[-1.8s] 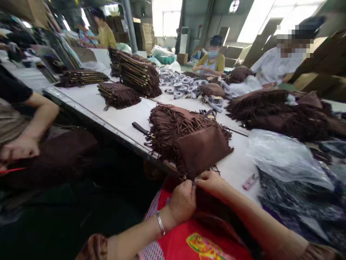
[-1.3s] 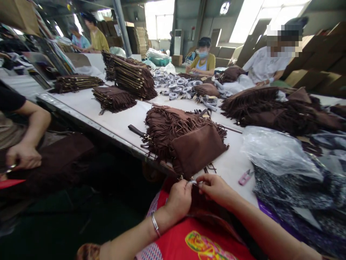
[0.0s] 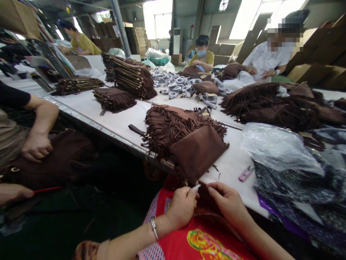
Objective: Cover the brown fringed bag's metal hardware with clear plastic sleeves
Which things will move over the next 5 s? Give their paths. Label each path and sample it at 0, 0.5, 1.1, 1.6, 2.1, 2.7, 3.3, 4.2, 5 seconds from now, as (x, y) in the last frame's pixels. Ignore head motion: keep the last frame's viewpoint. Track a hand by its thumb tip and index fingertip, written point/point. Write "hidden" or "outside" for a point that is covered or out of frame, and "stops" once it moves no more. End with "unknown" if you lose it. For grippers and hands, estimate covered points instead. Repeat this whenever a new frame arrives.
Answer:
short clear plastic sleeve: (196, 188) (199, 189) (206, 205) (204, 205) (204, 193) (201, 188) (211, 200) (211, 194) (214, 199)
left hand: (197, 186)/(198, 198) (203, 190)/(202, 210) (199, 189)/(198, 195) (198, 191)/(198, 197) (199, 191)/(200, 197) (199, 202)/(201, 204) (205, 193)/(205, 193) (202, 190)/(204, 192) (203, 190)/(204, 192)
right hand: (208, 188)/(206, 190) (200, 185)/(202, 195) (203, 185)/(204, 195) (201, 188)/(203, 198) (202, 197)/(200, 199) (205, 197)/(203, 203) (209, 190)/(206, 205) (217, 195)/(216, 207) (227, 194)/(221, 202)

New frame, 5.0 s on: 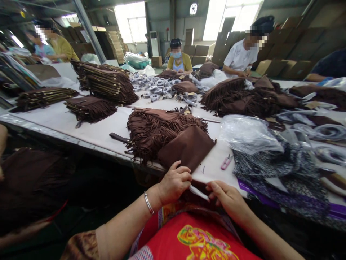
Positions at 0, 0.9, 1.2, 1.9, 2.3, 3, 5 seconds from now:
brown fringed bag: (187, 150) (186, 153) (184, 152) (182, 130) (184, 130) (190, 129) (189, 133)
short clear plastic sleeve: (199, 193) (183, 190) (192, 188) (193, 152) (202, 155) stops
left hand: (189, 186)/(190, 188) (157, 150)/(154, 151) (162, 166)/(161, 166) (182, 170)/(183, 165) (207, 174)/(205, 174) (204, 157)/(202, 158) (205, 155)/(203, 161)
right hand: (210, 185)/(207, 194) (199, 165)/(198, 166) (192, 150)/(193, 152) unknown

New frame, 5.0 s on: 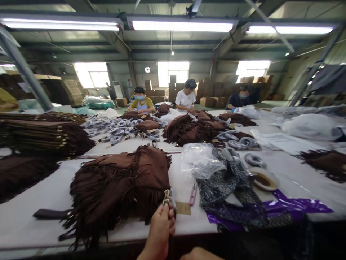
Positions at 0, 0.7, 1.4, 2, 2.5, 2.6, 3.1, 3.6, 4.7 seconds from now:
long clear plastic sleeve: hidden hidden hidden (225, 221) (178, 234) (179, 234) (185, 235) (196, 250) outside
right hand: outside (207, 171)/(204, 174) (239, 199)/(233, 200) (222, 216)/(224, 224) (172, 200)/(174, 206) (175, 199)/(174, 205) (175, 212)/(183, 218) (186, 227)/(192, 234) (181, 241)/(183, 246)

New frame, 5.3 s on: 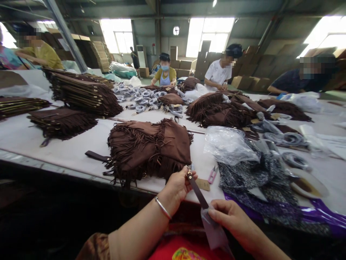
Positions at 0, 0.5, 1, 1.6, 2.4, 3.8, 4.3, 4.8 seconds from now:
long clear plastic sleeve: (215, 233) (210, 214) (204, 207) (199, 197) (194, 194) (184, 194) (183, 183) (179, 191)
left hand: (187, 168)/(192, 171) (192, 171)/(193, 171) (185, 162)/(189, 167) (189, 162)/(190, 166) (189, 162)/(188, 163) (187, 177)/(188, 186) (183, 183)/(186, 192) (182, 189)/(186, 194)
right hand: (207, 211)/(212, 222) (197, 179)/(195, 187) (192, 174)/(191, 181) (192, 163)/(193, 172) (188, 169)/(188, 168) (200, 166)/(200, 162) (187, 181)/(188, 184) (184, 187)/(180, 188)

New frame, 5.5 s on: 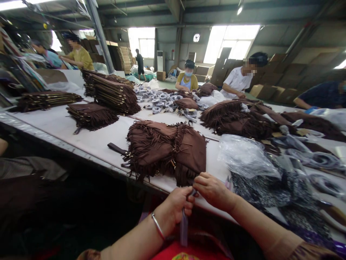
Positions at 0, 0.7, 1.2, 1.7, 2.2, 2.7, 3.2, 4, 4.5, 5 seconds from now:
long clear plastic sleeve: (184, 220) (197, 184) (197, 184) (198, 183) (197, 189) (196, 187) (197, 190) (197, 197) (191, 219) (192, 212)

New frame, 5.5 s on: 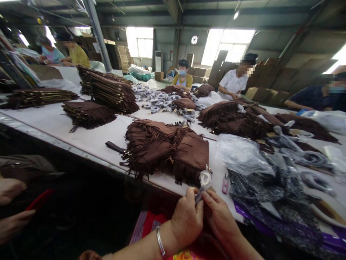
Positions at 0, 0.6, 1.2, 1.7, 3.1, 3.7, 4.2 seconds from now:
brown fringed bag: (190, 157) (194, 157) (197, 156) (198, 155) stops
long clear plastic sleeve: (201, 192) (206, 199) (222, 214) (226, 216) (220, 206) (219, 208) (217, 206)
left hand: (201, 201)/(201, 194) (215, 217)/(215, 225) (203, 182)/(205, 182) (205, 183)/(205, 184) (206, 182)/(204, 183) (207, 188)/(203, 188) (203, 174)/(196, 177)
right hand: (203, 194)/(201, 191) (206, 192)/(201, 192) (215, 185)/(211, 189) (216, 185)/(214, 193) (213, 185)/(210, 193) stops

